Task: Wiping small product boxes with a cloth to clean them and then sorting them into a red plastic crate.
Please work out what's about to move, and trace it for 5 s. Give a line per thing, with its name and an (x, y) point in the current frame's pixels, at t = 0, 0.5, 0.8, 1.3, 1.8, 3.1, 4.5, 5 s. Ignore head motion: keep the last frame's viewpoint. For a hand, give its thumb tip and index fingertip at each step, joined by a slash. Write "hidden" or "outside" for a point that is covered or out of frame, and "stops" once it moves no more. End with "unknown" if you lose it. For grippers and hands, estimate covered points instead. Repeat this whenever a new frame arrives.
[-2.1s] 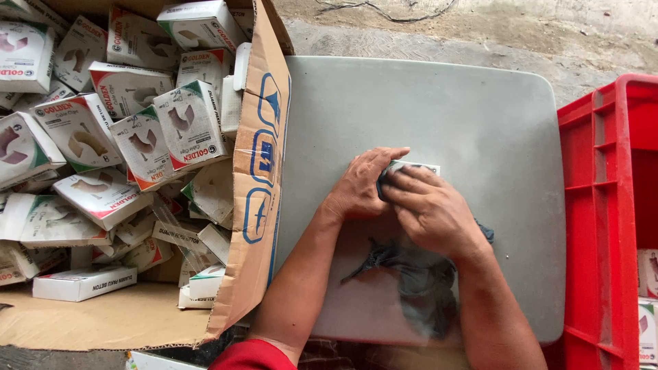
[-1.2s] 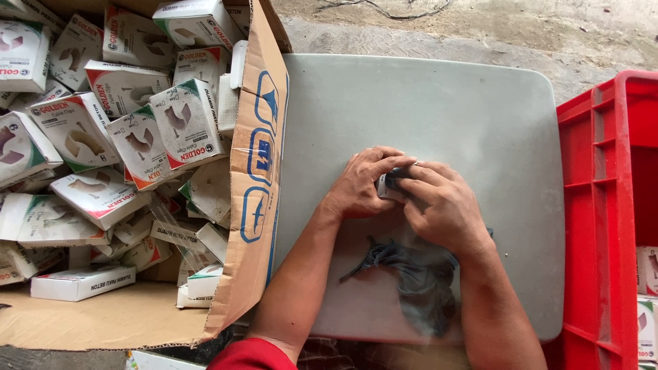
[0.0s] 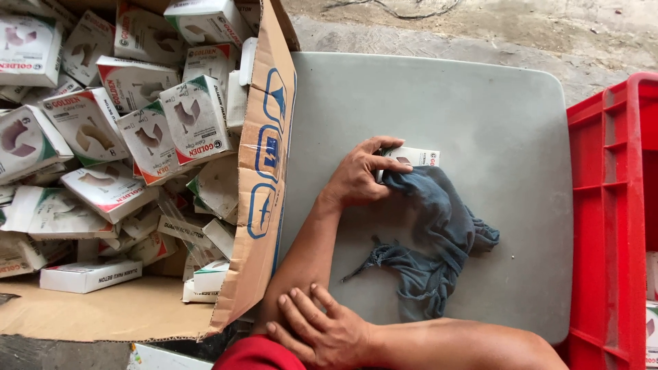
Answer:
small white cable clip box: (410, 164) (411, 165) (407, 165) (410, 174) (411, 173) (407, 172) (395, 185) (399, 189)
blue cloth: (440, 231) (440, 231) (440, 231) (430, 256) (427, 255) (429, 258) (428, 248) (427, 249)
left hand: (389, 186)/(410, 167) (392, 191)/(410, 171) (395, 192)/(411, 170) (401, 198)/(411, 152) (402, 197)/(412, 149) (395, 202)/(410, 150) unknown
right hand: (296, 344)/(270, 325) (298, 298)/(292, 288) (417, 182)/(408, 153) (410, 193)/(399, 174) (398, 196)/(385, 174) (387, 194)/(386, 174) (397, 187)/(400, 176) (400, 193)/(403, 182)

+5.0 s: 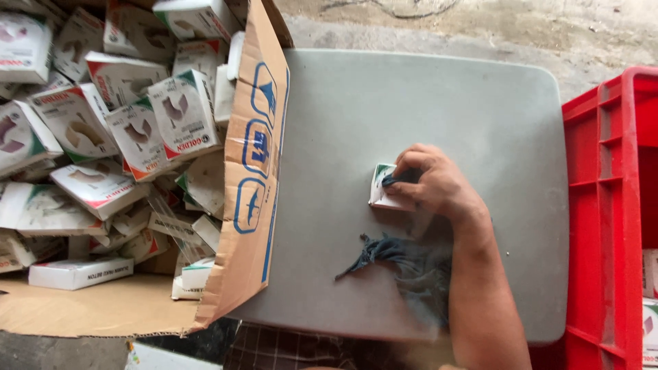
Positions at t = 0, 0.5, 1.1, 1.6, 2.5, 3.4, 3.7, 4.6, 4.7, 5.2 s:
small white cable clip box: (393, 188) (393, 193) (390, 202) (392, 205) (387, 203) (389, 201) (387, 202) (388, 201) (390, 195) (392, 192)
blue cloth: (422, 249) (424, 251) (419, 260) (415, 263) (415, 260) (416, 265) (416, 266) stops
right hand: (394, 192)/(396, 180) (395, 195)/(398, 183) (394, 210)/(389, 194) (388, 215)/(395, 189) (389, 208)/(390, 199) (390, 217)/(388, 212) (378, 215)/(375, 206) (405, 210)/(398, 195) (413, 206)/(405, 191) (403, 211)/(397, 198)

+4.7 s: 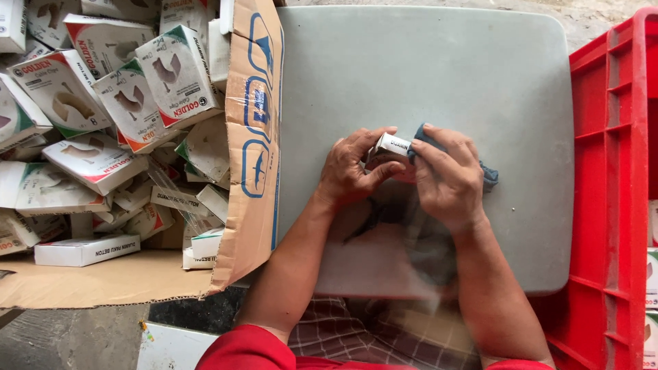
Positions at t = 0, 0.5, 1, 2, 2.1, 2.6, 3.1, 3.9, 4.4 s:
small white cable clip box: (396, 151) (397, 148) (398, 148) (398, 163) (398, 164) (396, 164) (393, 164) (397, 162) (390, 155)
left hand: (401, 167)/(393, 130) (395, 157)/(394, 136) (399, 156)/(393, 135) (392, 189)/(396, 137) (391, 190)/(396, 136) (395, 191)/(397, 132) (393, 190)/(397, 131) (397, 190)/(399, 129) (402, 184)/(392, 118)
right hand: (420, 159)/(412, 144) (410, 166)/(403, 152) (420, 161)/(409, 140) (405, 174)/(406, 165) (404, 169)/(404, 158) (401, 168)/(403, 161) (392, 175)/(393, 166) (407, 160)/(408, 158) (378, 185)/(376, 155)

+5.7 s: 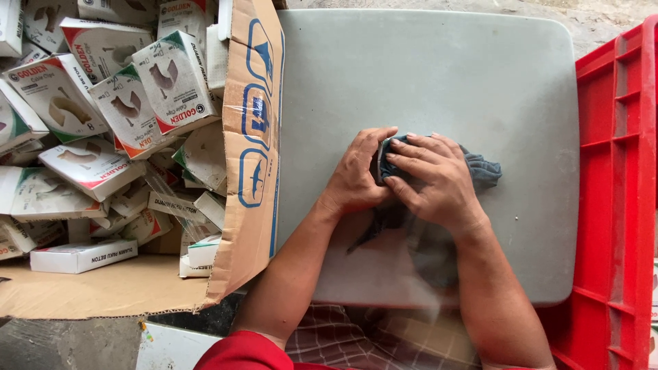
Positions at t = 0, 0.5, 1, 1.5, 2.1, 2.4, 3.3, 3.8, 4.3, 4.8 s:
small white cable clip box: (391, 162) (396, 163) (396, 162) (396, 163) (397, 163) (398, 163) (397, 163) (404, 167) (402, 167) (380, 189)
blue cloth: (427, 226) (427, 227) (426, 222) (426, 223) (427, 225) (427, 225) (426, 224) (427, 224) (430, 220) (450, 179)
left hand: (401, 186)/(395, 129) (405, 188)/(401, 132) (407, 187)/(399, 127) (407, 189)/(398, 128) (408, 188)/(399, 129) (409, 189)/(398, 127) (406, 187)/(399, 128) (407, 193)/(401, 134) (405, 192)/(395, 133) (386, 213)/(344, 154)
right hand: (389, 178)/(390, 158) (395, 176)/(395, 158) (400, 160)/(403, 140) (402, 158)/(407, 140) (397, 165)/(398, 148) (402, 162)/(405, 144) (398, 167)/(399, 148) (410, 165)/(409, 156) (428, 157)/(422, 148) (396, 219)/(398, 164)

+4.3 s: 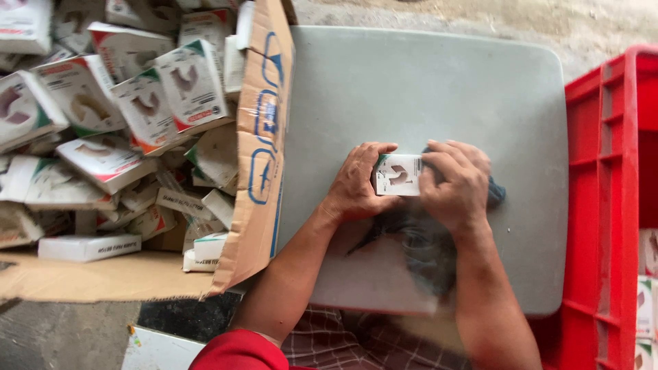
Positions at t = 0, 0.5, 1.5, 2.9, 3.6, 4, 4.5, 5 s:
small white cable clip box: (403, 175) (381, 193) (424, 208) (491, 228) outside outside outside (633, 207)
blue cloth: (427, 228) (449, 192) stops
left hand: (405, 199)/(397, 143) (386, 216)/(349, 159) (419, 251)/(391, 170) (483, 268)/(467, 185) outside outside (639, 201)/outside (633, 203)/(644, 203)
right hand: (427, 167)/(423, 159) (395, 222)/(399, 170) (448, 249)/(455, 211) (495, 258)/(511, 225) outside outside (640, 231)/outside (629, 219)/(641, 214)

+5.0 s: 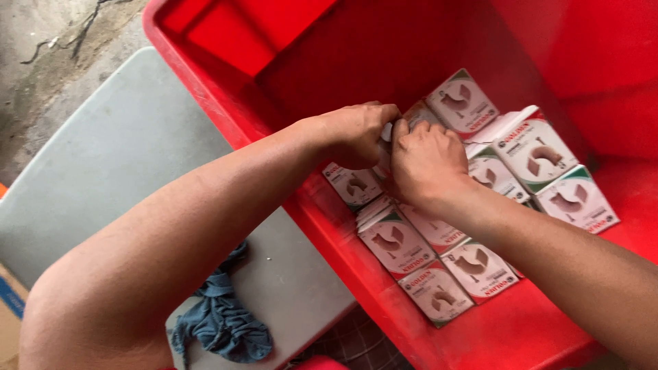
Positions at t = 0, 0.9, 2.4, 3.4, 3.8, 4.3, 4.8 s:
left hand: (374, 158)/(395, 135) (368, 163)/(369, 156) (90, 333)/(83, 326) outside/(57, 366) outside outside outside
right hand: (399, 157)/(406, 142) (404, 156)/(405, 140) (118, 331)/(107, 322) (109, 340)/(85, 333) outside outside outside

